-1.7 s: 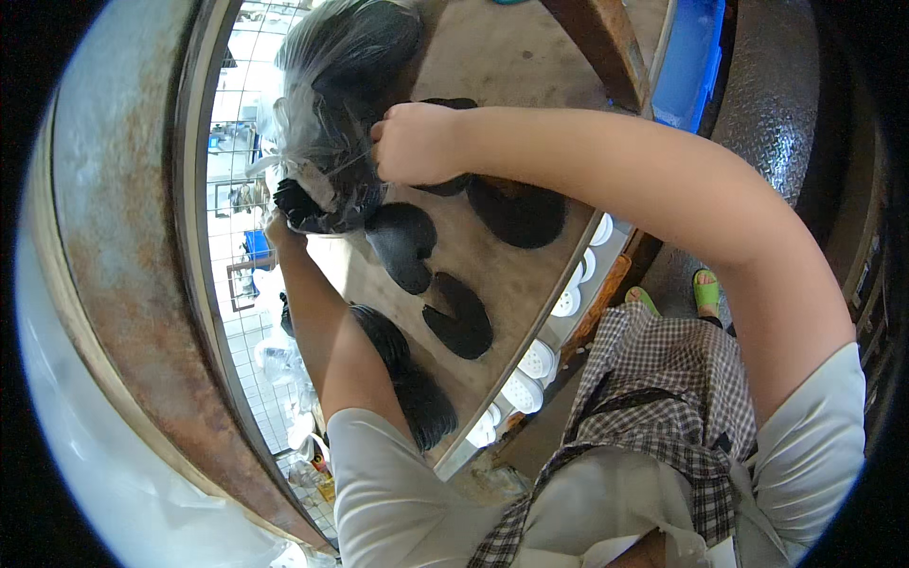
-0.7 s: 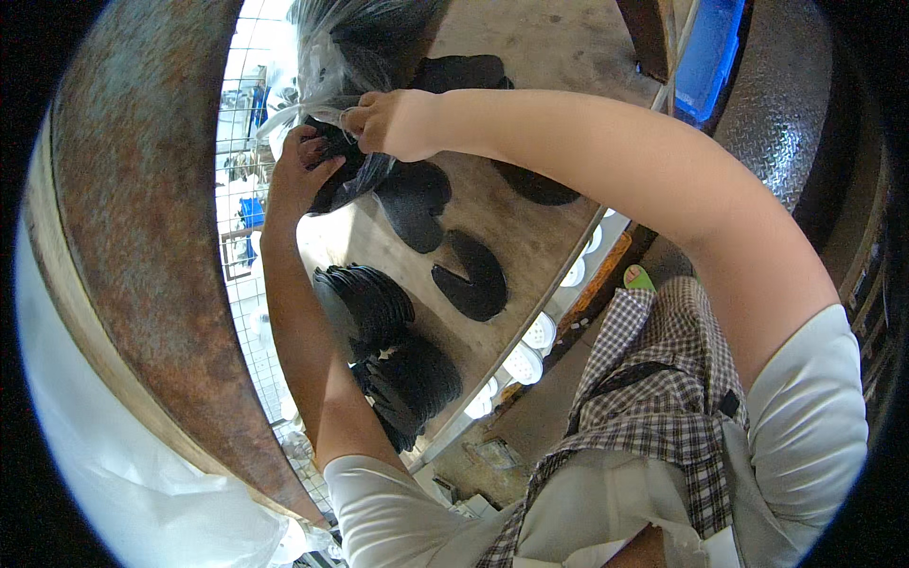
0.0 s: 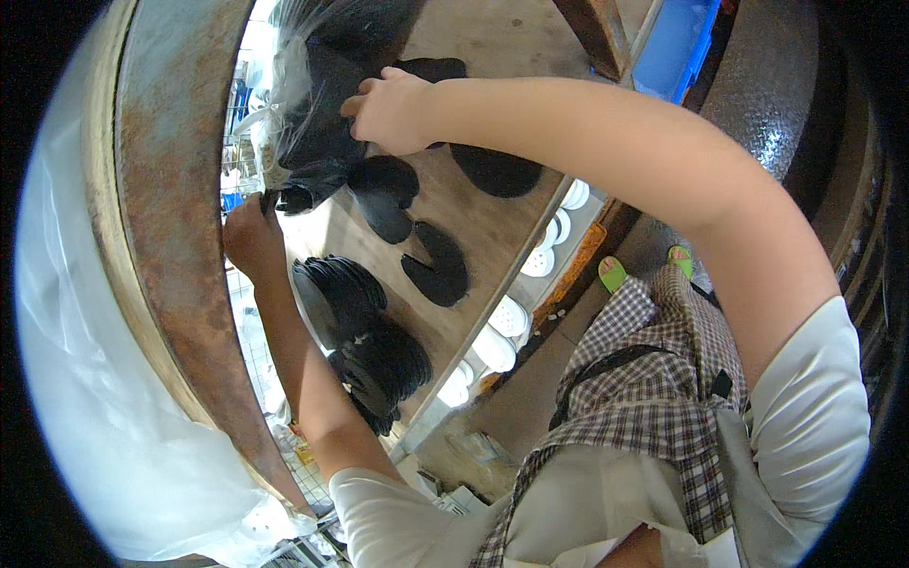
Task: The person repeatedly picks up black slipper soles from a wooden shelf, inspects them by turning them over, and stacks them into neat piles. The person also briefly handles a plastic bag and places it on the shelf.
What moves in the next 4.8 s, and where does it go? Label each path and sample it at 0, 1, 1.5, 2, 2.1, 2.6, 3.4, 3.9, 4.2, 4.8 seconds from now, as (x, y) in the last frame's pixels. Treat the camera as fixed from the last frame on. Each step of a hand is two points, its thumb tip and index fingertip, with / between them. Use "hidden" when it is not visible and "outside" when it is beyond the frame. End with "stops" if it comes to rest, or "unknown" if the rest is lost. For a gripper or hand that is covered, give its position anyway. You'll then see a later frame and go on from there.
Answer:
clear plastic bag of black pieces: (313, 125) (346, 147) stops
small stack of black mesh shoe pieces: hidden (360, 246) (497, 223) (538, 287) (534, 273) (562, 281) (559, 267) (522, 274) (523, 264) (508, 310)
black U-shaped shoe piece: hidden hidden hidden hidden hidden hidden hidden (565, 193) (573, 201) (583, 174)
left hand: (269, 205)/(259, 195) (386, 283)/(347, 250) (464, 320)/(437, 236) (474, 321)/(447, 227) (466, 307)/(470, 218) (568, 312)/(571, 246) (548, 307)/(547, 248) (527, 303)/(502, 254) (516, 305)/(498, 256) (484, 347)/(502, 294)
right hand: (388, 139)/(376, 136) (344, 219)/(321, 254) (571, 195)/(519, 174) (612, 267)/(568, 222) (597, 265)/(572, 216) (571, 219)/(543, 202) (576, 180)/(572, 204) (568, 189)/(542, 200) (579, 182)/(556, 179) (595, 127)/(587, 143)

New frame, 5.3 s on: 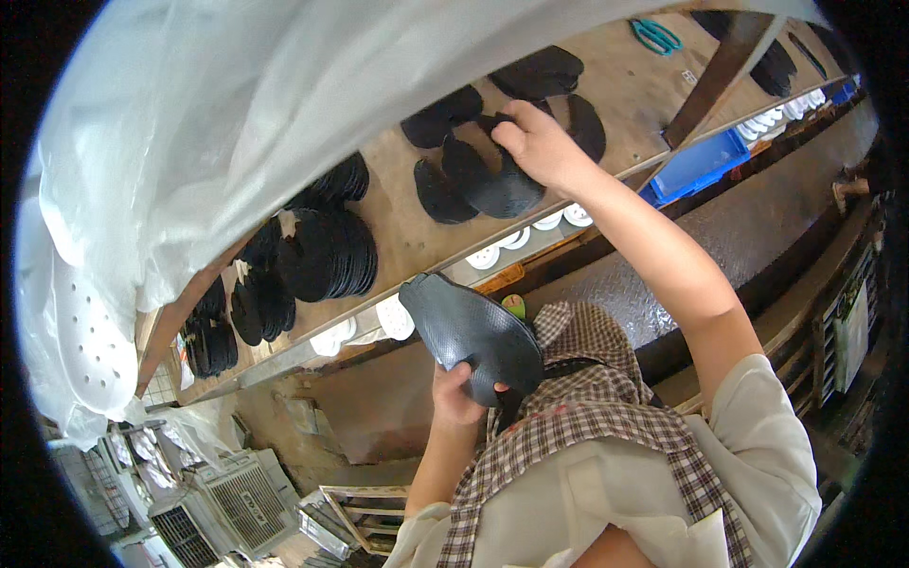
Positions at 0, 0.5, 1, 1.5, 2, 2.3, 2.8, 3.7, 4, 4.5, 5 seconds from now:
clear plastic bag of black pieces: (429, 51) (429, 51) (429, 51) (429, 51) (429, 51) (429, 51) (437, 3) (417, 16) (417, 16) (417, 16) outside
small stack of black mesh shoe pieces: (473, 335) (451, 328) (442, 303) (497, 284) (476, 224) (437, 108) (424, 116) (434, 109) (430, 102) (444, 107) (468, 102)
black U-shaped shoe piece: (494, 176) (450, 187) (460, 189) stops
left hand: (461, 368)/(462, 322) (441, 362)/(441, 317) (442, 335)/(426, 293) (487, 300)/(463, 254) (448, 218)/(425, 185) (417, 100)/(396, 94) (376, 47)/(368, 55) (396, 96)/(392, 95) (394, 95)/(391, 95) (351, 76)/(342, 68) (360, 50)/(361, 38)
right hand: (492, 127)/(496, 117) (456, 211)/(458, 168) (458, 227)/(448, 178) (516, 249)/(495, 221) (502, 201)/(493, 167) (456, 95)/(457, 88) (429, 71)/(431, 42) (445, 144)/(442, 94) (436, 129)/(438, 88) (432, 136)/(425, 91) (375, 47)/(361, 30)

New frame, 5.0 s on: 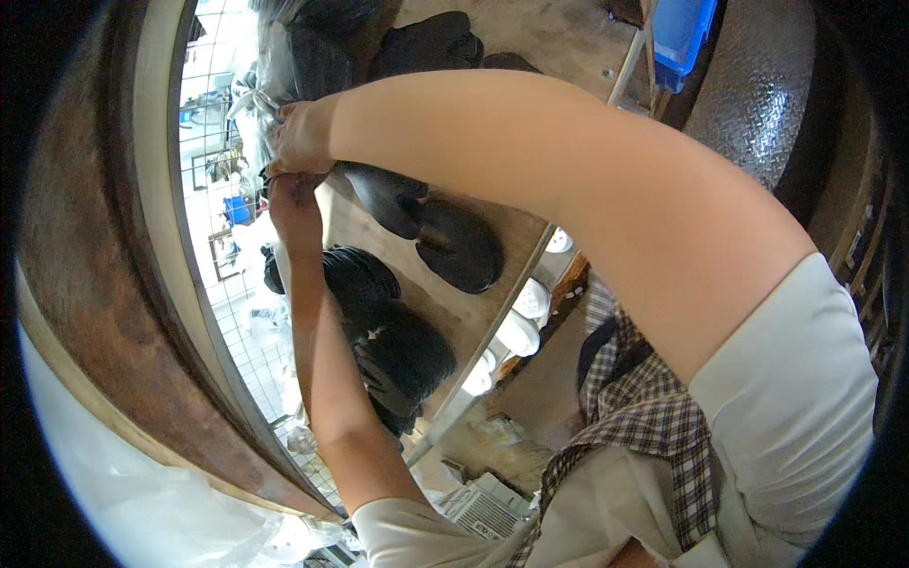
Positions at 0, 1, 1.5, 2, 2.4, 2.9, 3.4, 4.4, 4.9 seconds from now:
clear plastic bag of black pieces: (295, 94) (305, 112) (305, 120) (298, 105) (290, 103) (296, 93) (304, 81) (308, 153) (308, 153)
large stack of black mesh shoe pieces: hidden hidden hidden hidden hidden hidden (241, 154) (256, 68) (367, 50)
left hand: (298, 177)/(291, 166) (268, 165)/(267, 159) (271, 183)/(262, 154) (266, 187)/(256, 173) (247, 177)/(237, 161) (250, 187)/(239, 183) (307, 207)/(279, 176) (229, 125)/(237, 111) (308, 157)/(361, 120)
right hand: (304, 167)/(283, 164) (371, 224)/(373, 214) (424, 223)/(427, 209) (338, 162)/(306, 162) (307, 159)/(292, 158) (264, 188)/(247, 171) (254, 153)/(261, 130) (256, 48)/(285, 69) (354, 51)/(360, 34)

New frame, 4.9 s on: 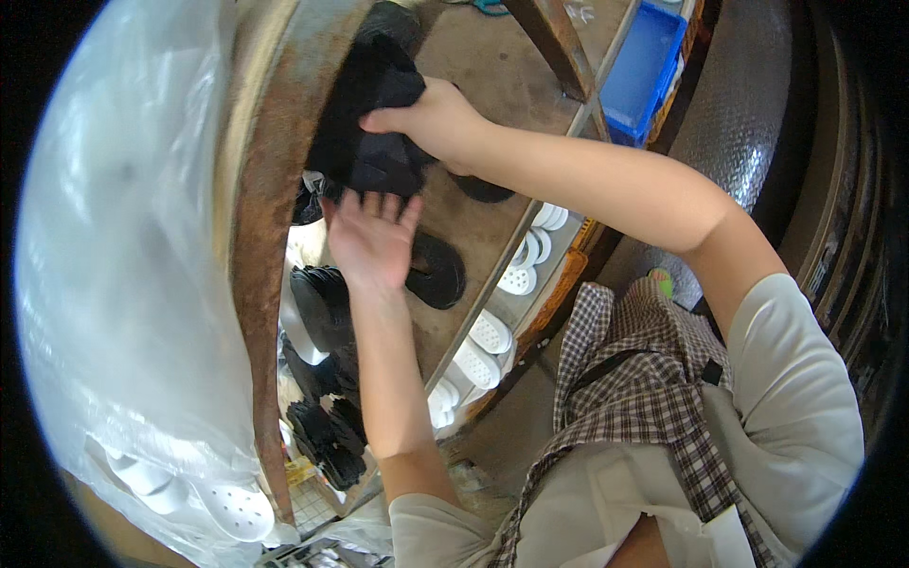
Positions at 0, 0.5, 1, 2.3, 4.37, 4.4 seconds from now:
large stack of black mesh shoe pieces: (369, 121) (453, 261) (476, 273) (539, 350) (452, 332) (448, 335)
left hand: (319, 194)/(359, 170) (378, 255)/(405, 206) (392, 292)/(427, 222) (465, 376)/(486, 310) (419, 363)/(415, 305) (419, 363)/(415, 306)
right hand: (361, 127)/(366, 110) (492, 243)/(457, 264) (531, 242)/(489, 268) (393, 259)/(392, 263) (454, 321)/(426, 273) (447, 321)/(419, 275)

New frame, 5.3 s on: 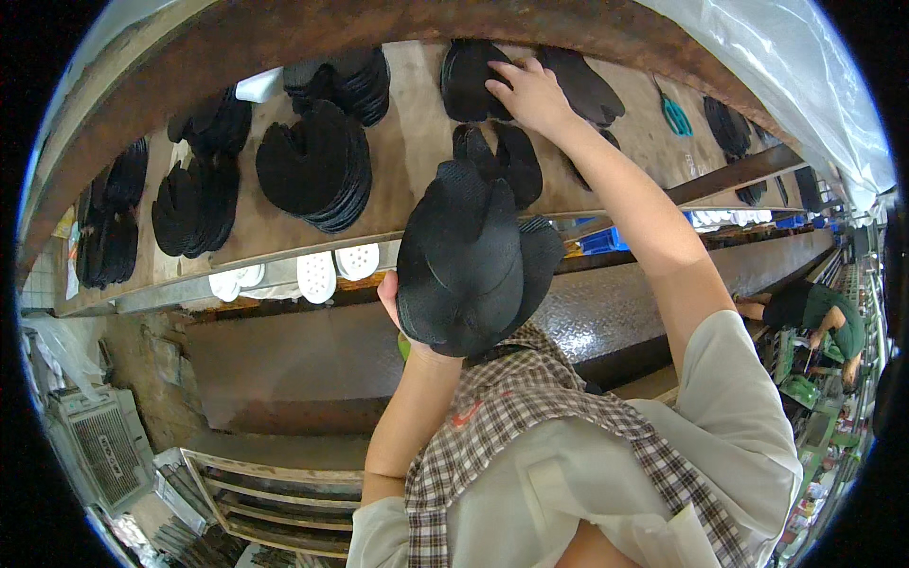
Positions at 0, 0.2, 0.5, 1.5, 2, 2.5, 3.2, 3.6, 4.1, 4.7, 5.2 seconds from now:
large stack of black mesh shoe pieces: (472, 263) (480, 264) (487, 254) (462, 241) (457, 223) (460, 281) (478, 250) (474, 225) (485, 212) (479, 243) (463, 238)
black U-shaped shoe piece: hidden hidden hidden hidden (464, 188) (536, 121) (510, 144) stops
black mesh shoe upper piece: hidden hidden hidden hidden hidden hidden (478, 241) (475, 214) (487, 193) (491, 62) (474, 74)
left hand: (383, 275)/(435, 221) (385, 275)/(442, 222) (399, 270)/(451, 222) (369, 267)/(424, 209) (365, 241)/(424, 179) (369, 294)/(430, 232) (380, 257)/(456, 196) (392, 234)/(454, 179) (406, 228)/(467, 165) (402, 259)/(445, 204) (395, 260)/(447, 200)
right hand: (492, 83)/(494, 62) (491, 40)/(495, 31) (486, 22)/(493, 11) (479, 120)/(472, 52) (503, 193)/(484, 131) (540, 183)/(539, 120) (492, 208)/(496, 155) (515, 261)/(529, 172) (536, 255)/(534, 167) (534, 74)/(540, 54) (500, 274)/(476, 205)

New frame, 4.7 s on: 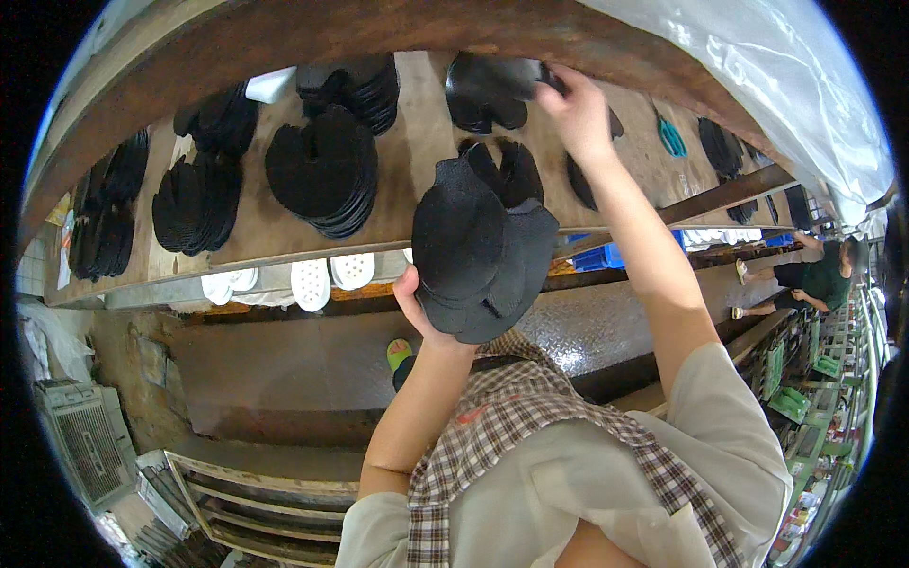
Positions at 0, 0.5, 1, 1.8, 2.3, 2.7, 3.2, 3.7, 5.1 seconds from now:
large stack of black mesh shoe pieces: (477, 256) (463, 250) (473, 271) (475, 252) (499, 259) (485, 273) (467, 243) (460, 322) (496, 78)
black U-shaped shoe piece: hidden hidden (513, 182) (499, 164) (499, 164) (499, 164) (499, 164) hidden hidden
black mesh shoe upper piece: hidden hidden hidden (466, 246) (505, 178) (487, 94) (482, 94) (482, 94) hidden
black U-shaped shoe piece: hidden hidden hidden hidden hidden (460, 269) (455, 249) (518, 172) (492, 183)
left hand: (402, 268)/(446, 216) (396, 268)/(448, 212) (387, 278)/(446, 225) (385, 274)/(452, 211) (408, 242)/(450, 179) (393, 275)/(421, 204) (394, 248)/(420, 179) (360, 327)/(402, 248) (477, 58)/(448, 57)
right hand: (537, 93)/(544, 73) (499, 286)/(478, 218) (540, 264)/(526, 187) (552, 202)/(545, 146) (549, 149)/(557, 110) (510, 50)/(517, 42) (476, 300)/(474, 233) (545, 212)/(542, 158) (523, 58)/(500, 61)

